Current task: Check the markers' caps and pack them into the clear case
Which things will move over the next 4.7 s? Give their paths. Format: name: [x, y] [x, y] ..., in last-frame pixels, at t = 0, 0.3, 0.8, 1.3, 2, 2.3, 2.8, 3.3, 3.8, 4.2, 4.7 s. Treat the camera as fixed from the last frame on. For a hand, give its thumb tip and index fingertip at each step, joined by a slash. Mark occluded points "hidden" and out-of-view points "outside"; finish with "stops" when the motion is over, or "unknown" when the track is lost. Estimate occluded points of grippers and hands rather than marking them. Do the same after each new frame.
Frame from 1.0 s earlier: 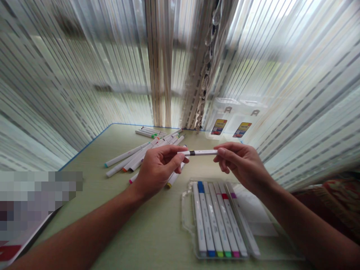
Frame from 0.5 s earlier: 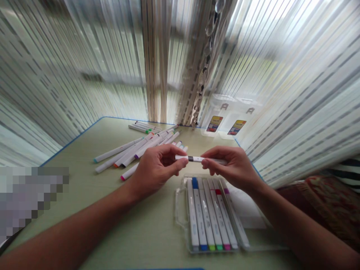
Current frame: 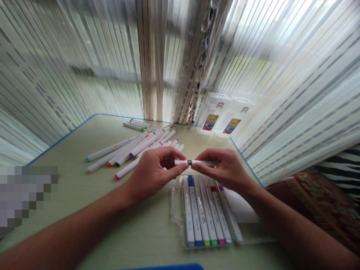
white marker with black band: [196, 162] [195, 160] [190, 152] [189, 147] [194, 145] [196, 142] [199, 145] [196, 148] [193, 152] [195, 160] [196, 162]
left hand: [190, 167]/[185, 164] [188, 162]/[185, 161] [183, 151]/[180, 149] [176, 144]/[176, 144] [174, 143]/[180, 142] [176, 148]/[183, 139] [183, 152]/[188, 143] [181, 150]/[182, 150] [183, 156]/[183, 155] [188, 163]/[187, 163] [188, 164]/[188, 164]
right hand: [192, 167]/[195, 168] [191, 164]/[193, 165] [198, 157]/[193, 154] [211, 148]/[201, 145] [217, 139]/[207, 139] [219, 137]/[210, 137] [219, 139]/[209, 137] [217, 139]/[207, 140] [205, 150]/[201, 147] [193, 165]/[194, 161] [192, 166]/[195, 166]

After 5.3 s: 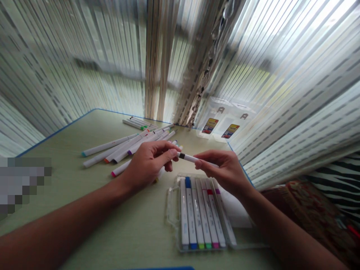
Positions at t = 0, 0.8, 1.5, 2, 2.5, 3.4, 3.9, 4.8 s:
white marker with black band: [192, 159] [188, 153] [189, 149] [191, 146] [192, 148] [193, 162] [195, 163] [190, 154]
left hand: [181, 152]/[182, 154] [172, 144]/[174, 146] [173, 142]/[174, 146] [175, 141]/[179, 141] [178, 147]/[180, 145] [187, 162]/[187, 163] [188, 166]/[187, 165] [177, 146]/[178, 148]
right hand: [194, 164]/[192, 160] [203, 165]/[197, 154] [210, 149]/[201, 147] [210, 144]/[204, 144] [210, 144]/[205, 145] [191, 165]/[193, 166] [189, 169]/[193, 169] [199, 155]/[192, 153]

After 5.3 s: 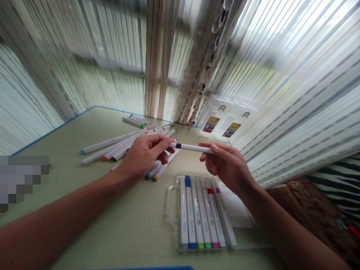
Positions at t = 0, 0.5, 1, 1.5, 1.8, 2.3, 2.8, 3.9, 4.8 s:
white marker with black band: [191, 148] [195, 146] [194, 148] [193, 149] [193, 150] [195, 159] [196, 163] [192, 156] [189, 147]
left hand: [175, 141]/[176, 145] [178, 147]/[184, 144] [178, 149]/[183, 146] [179, 149]/[181, 146] [183, 152]/[181, 150] [186, 159]/[183, 159] [189, 164]/[186, 164] [180, 148]/[181, 152] [170, 141]/[173, 144]
right hand: [210, 146]/[200, 145] [213, 142]/[205, 142] [213, 142]/[206, 143] [212, 144]/[204, 146] [207, 149]/[202, 148] [194, 163]/[195, 160] [192, 165]/[194, 165] [196, 160]/[194, 161] [209, 151]/[201, 145]

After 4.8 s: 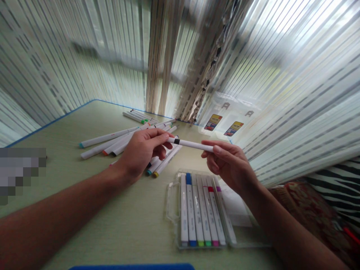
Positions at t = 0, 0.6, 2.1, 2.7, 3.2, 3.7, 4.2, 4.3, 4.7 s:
white marker with black band: [191, 144] [193, 142] [196, 153] [195, 161] [195, 159] [196, 156] [194, 152] [193, 151] [191, 148]
left hand: [172, 137]/[175, 140] [176, 137]/[177, 140] [186, 152]/[184, 151] [191, 162]/[186, 162] [189, 159]/[187, 159] [186, 151]/[185, 156] [177, 144]/[179, 147] [176, 142]/[178, 145] [173, 139]/[174, 141]
right hand: [212, 148]/[204, 142] [215, 138]/[205, 140] [201, 153]/[199, 154] [192, 165]/[195, 163] [195, 162]/[196, 163] [201, 154]/[197, 158] [204, 151]/[198, 153] [206, 150]/[199, 151] [210, 151]/[200, 149]

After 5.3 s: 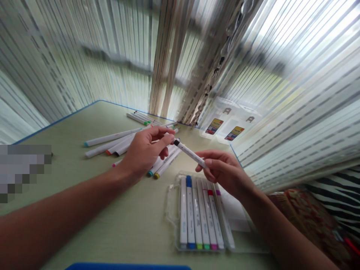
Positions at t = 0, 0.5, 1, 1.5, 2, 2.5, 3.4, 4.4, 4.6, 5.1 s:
white marker with black band: [189, 151] [189, 163] [199, 162] [203, 175] [203, 176] [204, 177] [201, 174] [189, 164] [183, 162] [185, 174]
left hand: [177, 137]/[176, 134] [189, 145]/[185, 145] [203, 170]/[203, 164] [204, 182]/[211, 172] [203, 184]/[214, 173] [204, 184]/[213, 173] [204, 181]/[210, 168] [187, 142]/[179, 134] [180, 134]/[173, 131] [186, 144]/[179, 145]
right hand: [203, 163]/[195, 157] [192, 184]/[188, 180] [192, 181]/[186, 176] [194, 180]/[189, 173] [193, 179]/[190, 174] [193, 178]/[191, 174] [195, 182]/[190, 175] [197, 197]/[189, 185] [198, 198]/[187, 165] [202, 211]/[187, 177]

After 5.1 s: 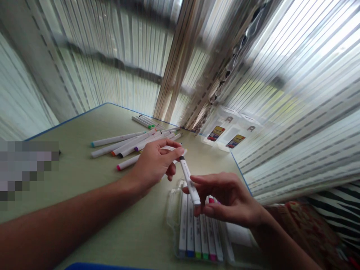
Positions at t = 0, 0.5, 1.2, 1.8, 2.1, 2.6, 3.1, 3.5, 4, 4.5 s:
white marker with black band: [188, 178] [194, 178] [195, 178] [197, 168] [213, 178] [257, 223] [241, 228] [234, 221] stops
left hand: [190, 148]/[182, 150] [193, 157]/[189, 161] [193, 153]/[189, 156] [201, 164]/[198, 148] [203, 170]/[201, 145] outside outside outside/[253, 260] outside/[251, 261] [250, 269]/[245, 263]
right hand: [204, 216]/[191, 181] [205, 215]/[193, 174] [214, 211]/[195, 182] [199, 190]/[195, 159] [214, 171]/[215, 139] [246, 195]/[242, 179] [233, 204]/[229, 191] [225, 205]/[221, 192] [227, 210]/[222, 195] [227, 207]/[222, 196]

